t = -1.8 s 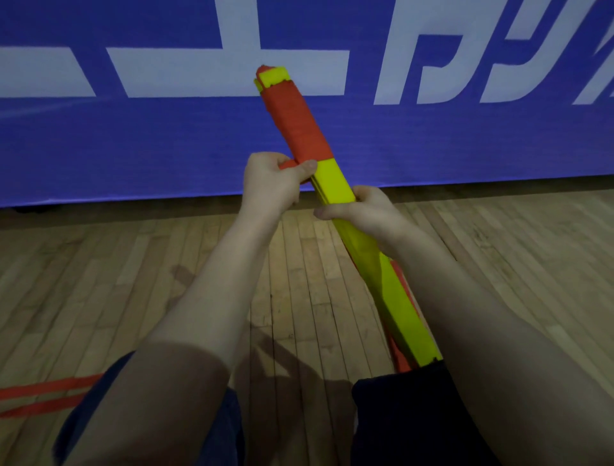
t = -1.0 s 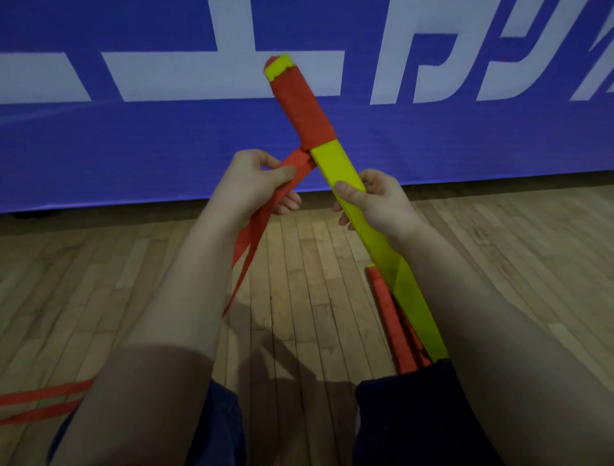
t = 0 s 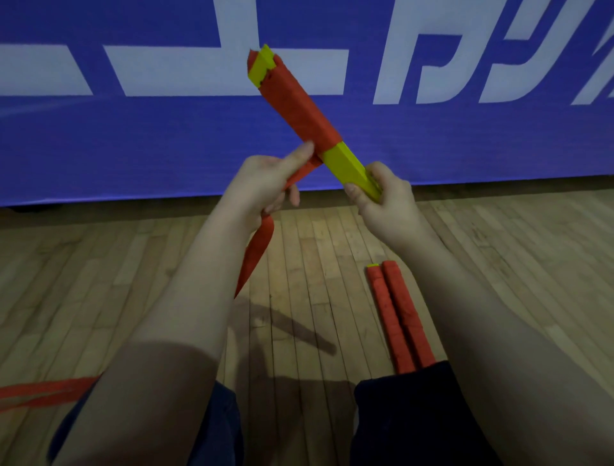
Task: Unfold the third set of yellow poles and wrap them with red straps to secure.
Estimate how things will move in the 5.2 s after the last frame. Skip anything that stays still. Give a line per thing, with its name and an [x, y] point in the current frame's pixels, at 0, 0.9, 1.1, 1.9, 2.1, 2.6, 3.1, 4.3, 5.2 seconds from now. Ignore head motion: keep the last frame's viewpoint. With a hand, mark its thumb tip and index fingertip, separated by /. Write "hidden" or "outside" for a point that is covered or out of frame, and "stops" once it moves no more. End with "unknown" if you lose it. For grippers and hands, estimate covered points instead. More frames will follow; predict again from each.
bundle of yellow slats with red straps: [345, 165] [337, 177] [323, 185] [319, 174] [317, 177] [350, 163] [321, 169] [326, 171] [318, 176]
left hand: [304, 146]/[300, 191] [299, 161]/[306, 176] [308, 138]/[304, 170] [301, 132]/[297, 163] [299, 138]/[294, 164] [291, 161]/[287, 174] [302, 158]/[304, 169] [310, 164]/[296, 179] [318, 149]/[307, 193]
right hand: [347, 182]/[362, 185] [337, 183]/[347, 180] [338, 212]/[339, 194] [328, 185]/[316, 214] [325, 184]/[317, 205] [353, 167]/[360, 187] [323, 184]/[334, 168] [331, 205]/[333, 196] [337, 211]/[343, 169]

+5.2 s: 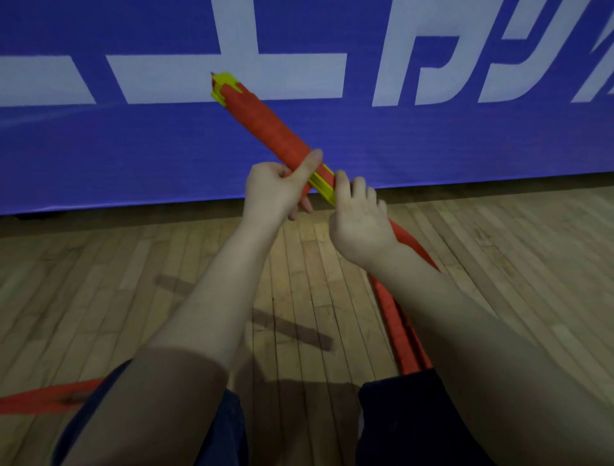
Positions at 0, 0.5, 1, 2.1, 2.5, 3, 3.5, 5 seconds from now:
bundle of yellow slats with red straps: [318, 179] [322, 183] [324, 175] [317, 180] [320, 175] [333, 167] [358, 156] [319, 179]
left hand: [317, 152]/[307, 196] [312, 159]/[304, 184] [299, 177]/[295, 184] [311, 194]/[320, 192] [312, 152]/[312, 185] [318, 151]/[322, 182] [309, 181]/[315, 198] [343, 159]/[327, 201]
right hand: [338, 213]/[343, 172] [326, 208]/[322, 211] [335, 208]/[339, 200] [338, 208]/[342, 175] [324, 218]/[326, 187] [324, 222]/[322, 228] [348, 196]/[358, 208] [343, 207]/[345, 200]

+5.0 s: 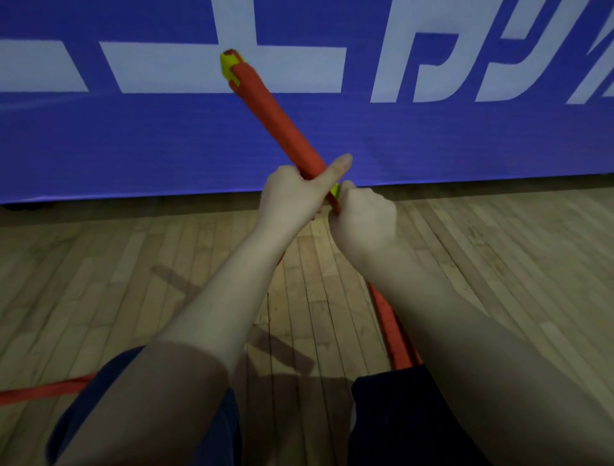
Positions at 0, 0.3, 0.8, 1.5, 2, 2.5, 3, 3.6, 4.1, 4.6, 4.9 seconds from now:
bundle of yellow slats with red straps: [318, 173] [311, 160] [323, 158] [344, 149] [328, 163] [302, 160] [304, 132] [313, 131] [306, 141] [303, 140] [284, 148]
left hand: [342, 153]/[325, 195] [326, 149]/[323, 173] [321, 181]/[321, 185] [314, 204]/[316, 202] [321, 190]/[333, 199] [305, 153]/[304, 183] [303, 139]/[303, 166] [289, 166]/[291, 178] [303, 171]/[304, 184] [323, 148]/[317, 180] [300, 142]/[306, 173]
right hand: [340, 202]/[343, 195] [306, 215]/[312, 207] [326, 217]/[323, 207] [339, 199]/[347, 195] [343, 200]/[353, 194] [312, 219]/[313, 204] [320, 214]/[312, 223] [345, 197]/[347, 208] [320, 192]/[342, 207] [326, 192]/[344, 184] [321, 207]/[341, 184]

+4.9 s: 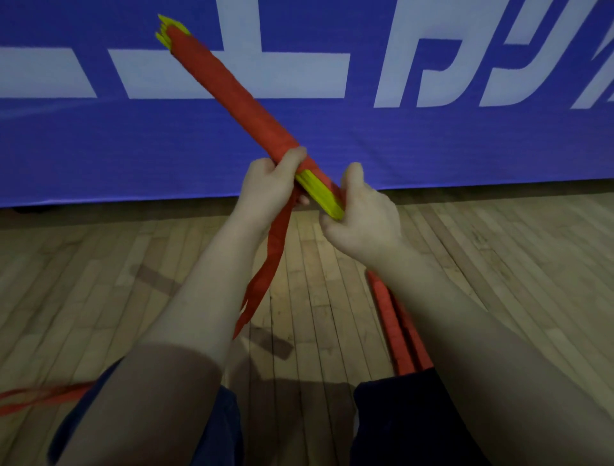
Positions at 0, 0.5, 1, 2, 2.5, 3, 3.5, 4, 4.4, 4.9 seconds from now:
bundle of yellow slats with red straps: [288, 154] [303, 152] [341, 133] [319, 161] [291, 152] [297, 130] [320, 128] [304, 139] [305, 156] [294, 158]
left hand: [304, 147]/[309, 178] [321, 157]/[326, 183] [306, 171]/[299, 174] [325, 178]/[327, 187] [307, 162]/[287, 176] [297, 146]/[287, 169] [298, 176]/[294, 185] [290, 167]/[293, 183] [299, 193]/[306, 204] [327, 171]/[325, 195]
right hand: [325, 211]/[345, 189] [317, 213]/[303, 211] [339, 197]/[338, 175] [332, 210]/[353, 203] [313, 219]/[326, 206] [307, 233]/[290, 222] [337, 212]/[333, 211] [328, 203]/[333, 208] [318, 229]/[335, 217] [310, 221]/[329, 202]

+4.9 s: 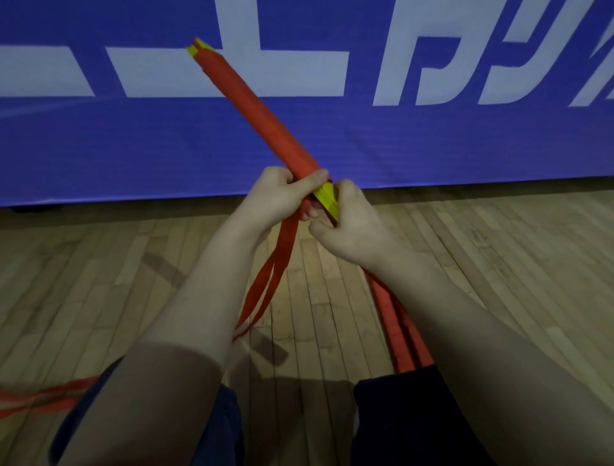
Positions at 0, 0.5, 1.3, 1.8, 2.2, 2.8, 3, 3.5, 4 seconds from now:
bundle of yellow slats with red straps: [294, 157] [295, 139] [332, 122] [332, 124] [312, 143] [283, 152] [289, 142] [300, 127] [338, 122]
left hand: [327, 170]/[325, 194] [311, 170]/[315, 179] [292, 172]/[297, 183] [313, 180]/[299, 188] [322, 187]/[314, 206] [306, 166]/[298, 193] [308, 168]/[297, 193] [317, 180]/[307, 191] [317, 190]/[314, 206]
right hand: [310, 220]/[329, 200] [311, 245]/[295, 214] [337, 221]/[328, 197] [343, 222]/[335, 197] [339, 211]/[345, 207] [314, 215]/[329, 199] [322, 206]/[319, 210] [335, 216]/[351, 203] [351, 205]/[372, 192]

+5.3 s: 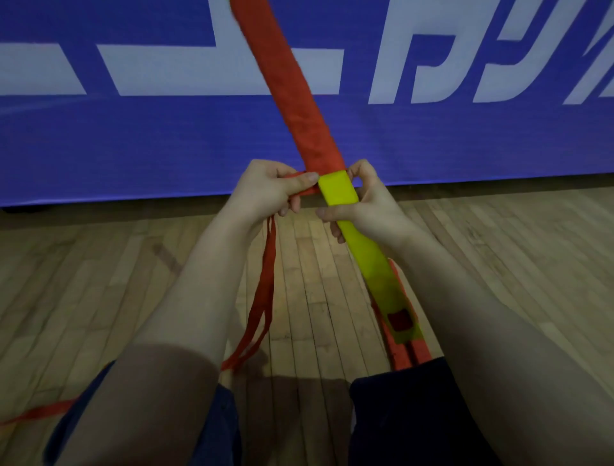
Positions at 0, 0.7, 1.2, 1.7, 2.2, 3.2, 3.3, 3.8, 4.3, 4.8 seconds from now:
bundle of yellow slats with red straps: [309, 130] [295, 134] [320, 127] [288, 142] [292, 133] [326, 102] [322, 106] [337, 99] [324, 111] [305, 126]
left hand: [317, 172]/[302, 198] [312, 187]/[312, 193] [319, 169]/[324, 191] [330, 149]/[314, 193] [305, 156]/[309, 181] [296, 170]/[294, 203] [295, 167]/[294, 201] [302, 180]/[300, 190] [304, 196]/[304, 198] [305, 184]/[305, 189]
right hand: [317, 216]/[344, 186] [319, 189]/[313, 192] [325, 179]/[343, 179] [329, 194]/[343, 175] [302, 217]/[297, 212] [346, 206]/[348, 203] [348, 202]/[351, 204] [358, 198]/[360, 202] [339, 209]/[344, 200] [329, 194]/[326, 202]

